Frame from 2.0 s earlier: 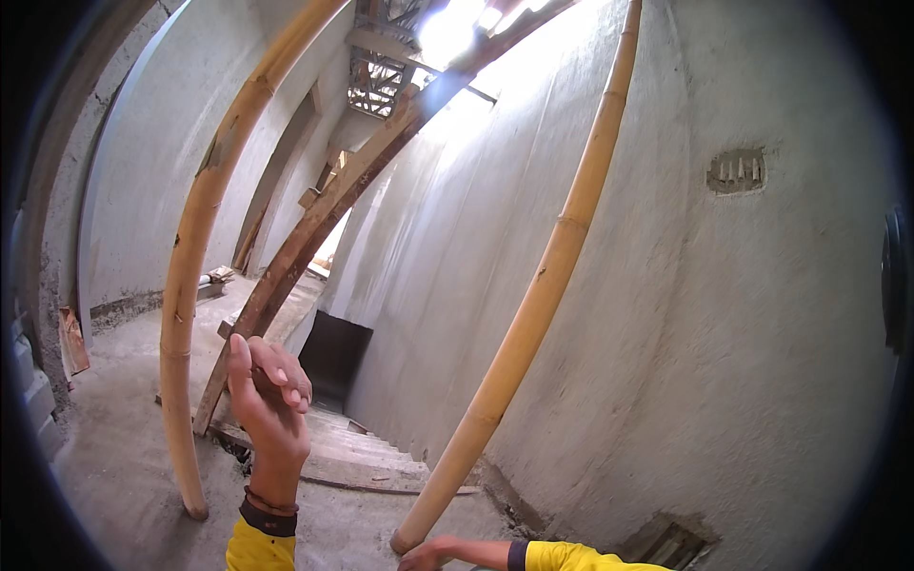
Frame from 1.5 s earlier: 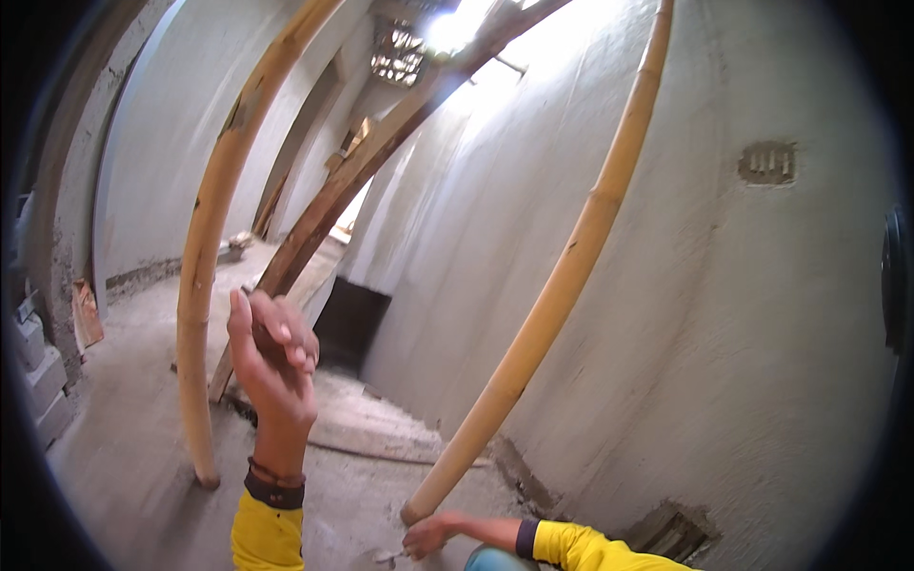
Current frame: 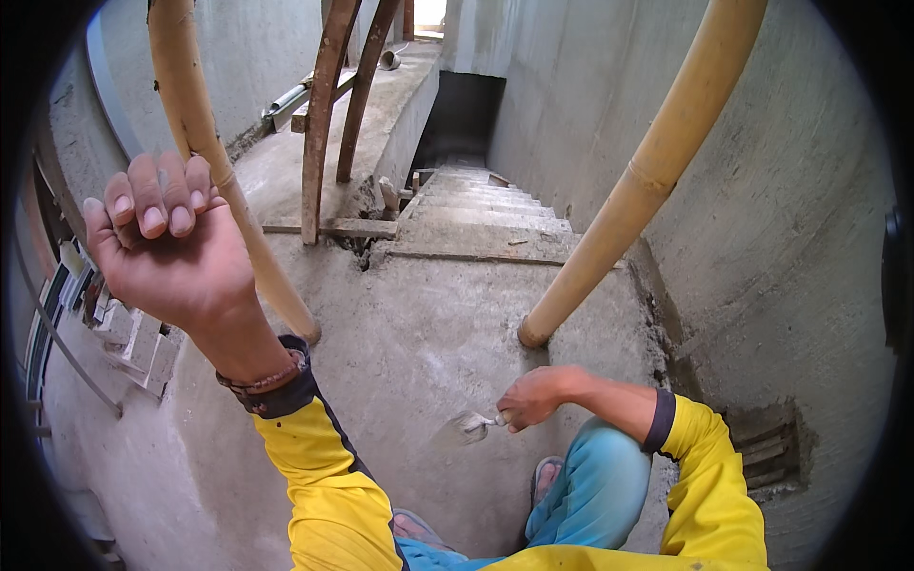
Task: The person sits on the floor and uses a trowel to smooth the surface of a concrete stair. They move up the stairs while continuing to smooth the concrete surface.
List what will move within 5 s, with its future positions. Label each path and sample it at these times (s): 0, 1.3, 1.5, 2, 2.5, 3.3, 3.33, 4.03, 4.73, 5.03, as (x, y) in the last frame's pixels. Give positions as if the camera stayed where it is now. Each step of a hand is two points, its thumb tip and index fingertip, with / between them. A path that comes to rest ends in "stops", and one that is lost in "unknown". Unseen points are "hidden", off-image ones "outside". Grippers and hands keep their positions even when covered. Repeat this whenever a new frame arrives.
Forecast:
metal trowel with wooden handle: (476, 425) (477, 426) (477, 426) (474, 425) (475, 425) (474, 430) (474, 430) (477, 421) (467, 408) (478, 412)
left hand: (101, 192)/(130, 234) (118, 197)/(138, 233) (119, 197)/(138, 231) unknown
right hand: (512, 431)/(513, 415) (509, 432)/(510, 416) (510, 432)/(511, 415) (509, 431)/(510, 416) (509, 431)/(511, 415) (509, 436)/(510, 421) (509, 435)/(510, 420) (514, 424)/(513, 407) (502, 416)/(502, 403) (510, 421)/(509, 415)

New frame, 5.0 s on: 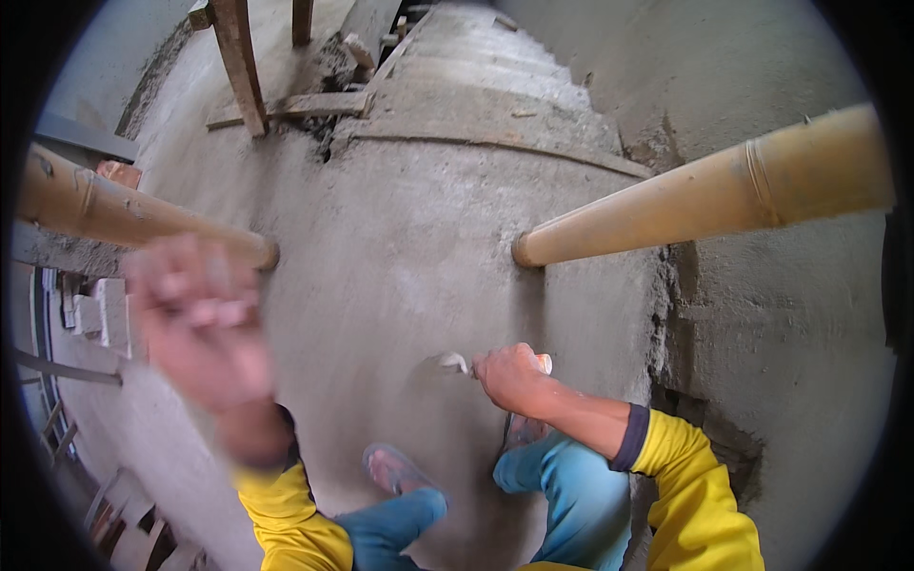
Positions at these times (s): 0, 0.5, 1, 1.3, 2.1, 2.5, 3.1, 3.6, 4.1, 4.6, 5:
metal trowel with wooden handle: (457, 364) (501, 418) (494, 216) (597, 192) (657, 209) (590, 133) (561, 85) (598, 127) (597, 126) (561, 105) (564, 134)
left hand: (141, 272)/(179, 323) outside (379, 491)/(357, 410) (344, 351)/(343, 286) outside/(279, 29) outside outside (540, 8)/(553, 26) (561, 6)/(570, 25) stops
right hand: (490, 380)/(491, 370) (521, 449)/(532, 436) (484, 241)/(504, 253) (557, 203)/(565, 215) (636, 202)/(637, 215) (572, 116)/(561, 128) (557, 76)/(553, 77) (596, 118)/(591, 121) (597, 114)/(594, 118) (567, 98)/(560, 101) (575, 127)/(567, 128)

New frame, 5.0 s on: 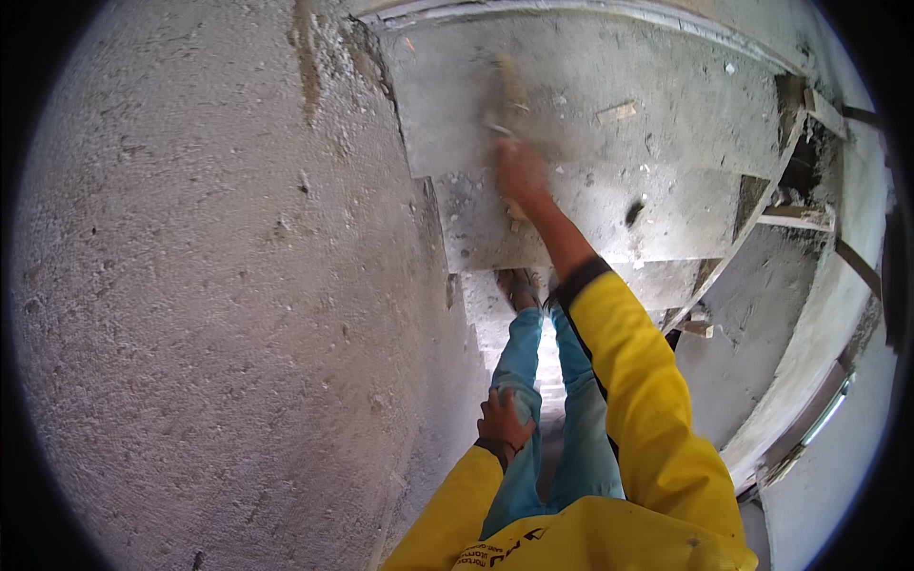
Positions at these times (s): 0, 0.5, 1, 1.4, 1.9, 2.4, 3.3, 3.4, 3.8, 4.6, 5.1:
metal trowel with wooden handle: (501, 131) (525, 154) (459, 101) (414, 98) (403, 109) (518, 93) (497, 132) (552, 146) (515, 175) (525, 154) (526, 79)
right hand: (483, 150)/(491, 154) (518, 166)/(518, 168) (446, 115)/(453, 124) (417, 102)/(423, 118) (406, 112)/(413, 130) (519, 97)/(515, 117) (511, 150)/(518, 149) (546, 161)/(549, 164) (526, 192)/(534, 190) (517, 180)/(526, 178) (516, 86)/(511, 97)

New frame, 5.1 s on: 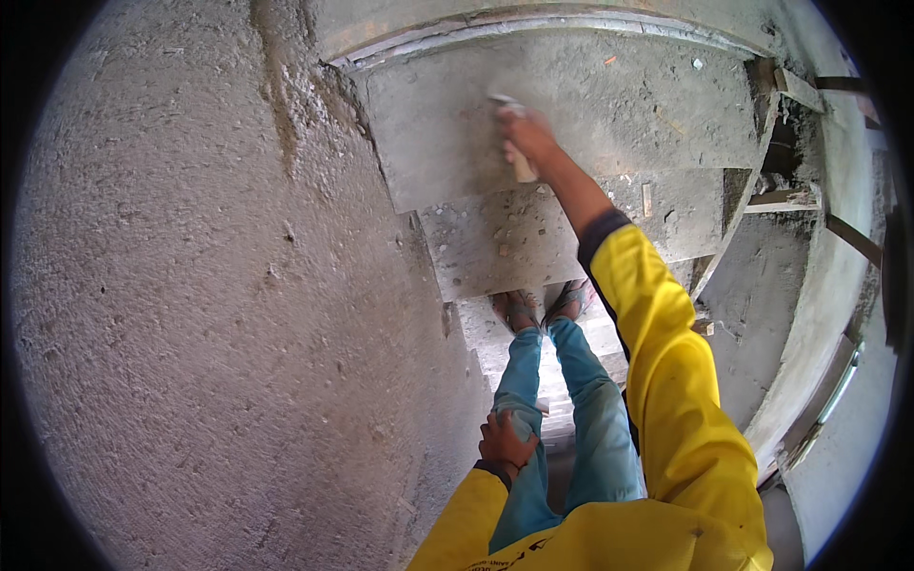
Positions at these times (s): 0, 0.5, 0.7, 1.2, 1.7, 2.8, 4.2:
metal trowel with wooden handle: (503, 101) (436, 96) (540, 96) (566, 98) (537, 111) (546, 78) (651, 146)
right hand: (494, 110)/(490, 121) (437, 110)/(444, 121) (538, 105)/(535, 113) (565, 110)/(561, 118) (543, 130)/(538, 139) (549, 89)/(551, 101) (642, 155)/(640, 163)

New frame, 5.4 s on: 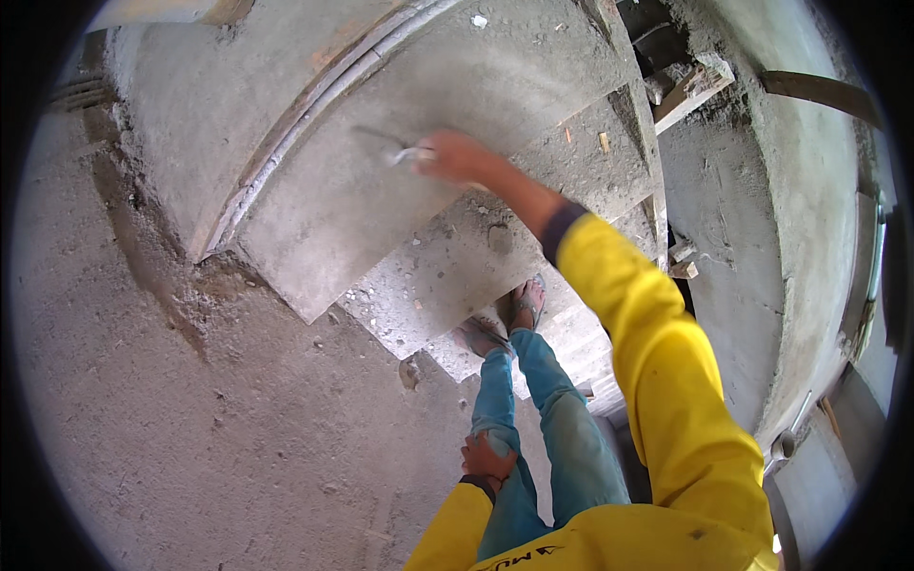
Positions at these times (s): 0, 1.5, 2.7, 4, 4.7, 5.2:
metal trowel with wooden handle: (401, 151) (523, 74) (527, 51) (553, 44) (523, 14) (527, 63)
left hand: (513, 453)/(480, 433) (617, 378)/(617, 359) (663, 377)/(650, 369) (654, 398)/(650, 375) (619, 434)/(619, 412) (607, 450)/(608, 428)
right hand: (411, 163)/(420, 160) (518, 80)/(519, 93) (522, 59)/(521, 70) (550, 55)/(548, 69) (521, 20)/(508, 29) (527, 72)/(513, 82)

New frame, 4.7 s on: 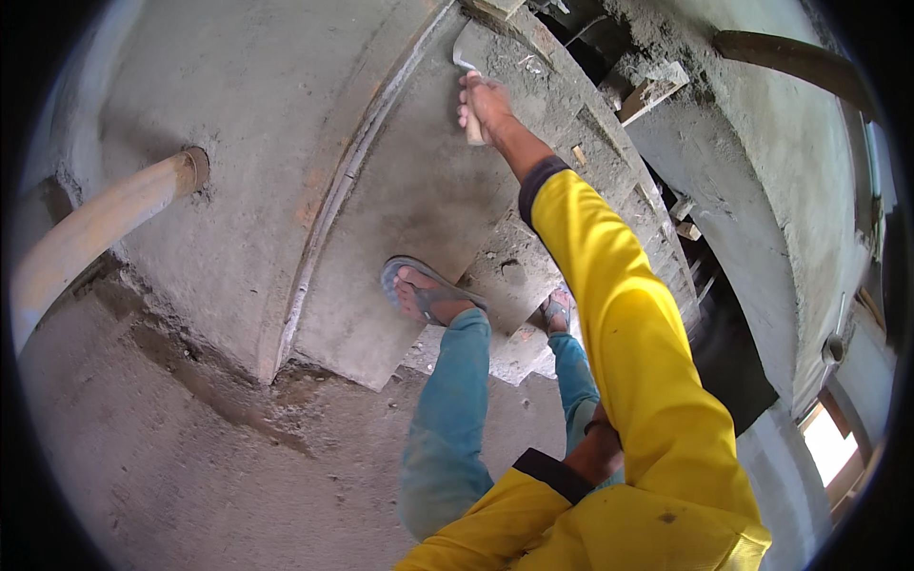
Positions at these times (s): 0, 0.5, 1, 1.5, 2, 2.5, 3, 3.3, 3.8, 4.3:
metal trowel with wooden handle: (466, 64) (487, 120) (529, 124) (547, 147) (473, 93) (538, 152) (535, 130) (464, 133) (474, 136) (449, 104)
left hand: (640, 425)/(639, 404) (633, 438)/(633, 418) (632, 439)/(632, 419) (636, 441)/(636, 421) (628, 447)/(629, 426) (624, 452)/(625, 432) (624, 454)/(625, 434) (629, 452)/(631, 431) (633, 454)/(635, 433) (637, 455)/(638, 435)
right hand: (466, 72)/(457, 84) (490, 131)/(480, 142) (528, 135)/(519, 141) (548, 157)/(536, 162) (473, 100)/(462, 113) (532, 160)/(523, 173) (539, 139)/(526, 149) (473, 143)/(471, 153) (480, 153)/(480, 161) (452, 115)/(455, 128)

